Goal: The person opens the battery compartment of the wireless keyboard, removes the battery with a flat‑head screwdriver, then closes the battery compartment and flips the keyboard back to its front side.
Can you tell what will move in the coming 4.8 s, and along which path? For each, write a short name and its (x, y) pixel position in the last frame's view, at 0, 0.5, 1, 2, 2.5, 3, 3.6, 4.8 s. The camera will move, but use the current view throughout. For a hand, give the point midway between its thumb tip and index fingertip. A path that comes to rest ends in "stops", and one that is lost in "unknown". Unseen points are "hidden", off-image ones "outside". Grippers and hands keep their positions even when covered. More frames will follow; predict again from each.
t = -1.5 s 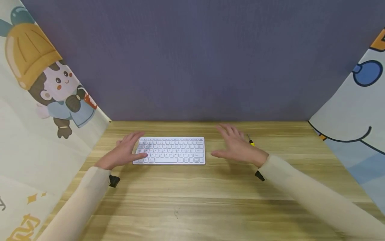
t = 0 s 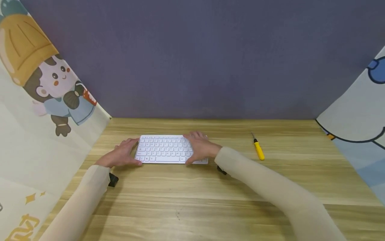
white wireless keyboard: (173, 149) (173, 149) (172, 149) (172, 149) (171, 147) (171, 145) (170, 142) (167, 133)
right hand: (185, 150) (179, 151) (172, 150) (166, 150) (166, 149) (167, 146) (168, 142) (169, 133)

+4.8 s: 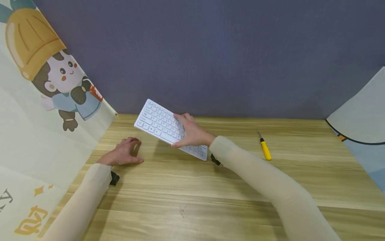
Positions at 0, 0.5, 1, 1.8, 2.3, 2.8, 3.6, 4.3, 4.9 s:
white wireless keyboard: (173, 131) (172, 128) (171, 126) (174, 122) (174, 119) (174, 119) (176, 118) (181, 118) (186, 119)
right hand: (174, 130) (174, 128) (173, 126) (176, 124) (176, 121) (177, 122) (180, 122) (184, 123) (188, 119)

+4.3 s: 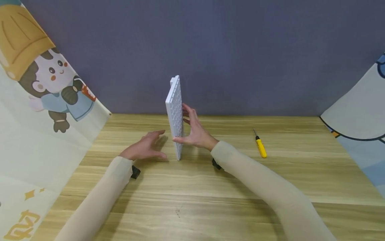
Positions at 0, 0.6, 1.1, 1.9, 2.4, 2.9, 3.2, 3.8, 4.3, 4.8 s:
white wireless keyboard: (176, 118) (180, 118) (184, 118) (190, 120) (195, 121) (197, 123) (198, 125) (203, 132) (205, 138) (204, 144)
small white battery cover: hidden hidden hidden hidden hidden hidden hidden (223, 107) (228, 119) (229, 130)
left hand: (165, 143) (178, 140) (180, 142) (182, 144) (182, 146) (179, 146) (176, 146) stops
right hand: (179, 122) (183, 118) (185, 108) (199, 97) (208, 101) (216, 107) (220, 111) (232, 122) (237, 134) (238, 146)

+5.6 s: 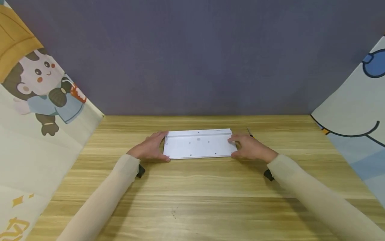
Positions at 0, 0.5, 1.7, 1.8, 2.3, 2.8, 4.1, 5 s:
right hand: (232, 147) (227, 132) (221, 128) stops

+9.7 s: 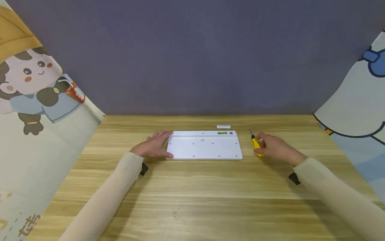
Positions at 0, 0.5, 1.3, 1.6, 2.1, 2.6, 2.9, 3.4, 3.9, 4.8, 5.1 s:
yellow-handled screwdriver: (256, 143) (256, 151) (254, 136) (248, 133) (237, 124) (234, 124) (232, 125) (225, 133) (220, 144) (230, 153) (230, 153)
right hand: (258, 146) (260, 155) (266, 135) (257, 127) (244, 119) (240, 120) (236, 120) (227, 126) (223, 135) (241, 146) (241, 145)

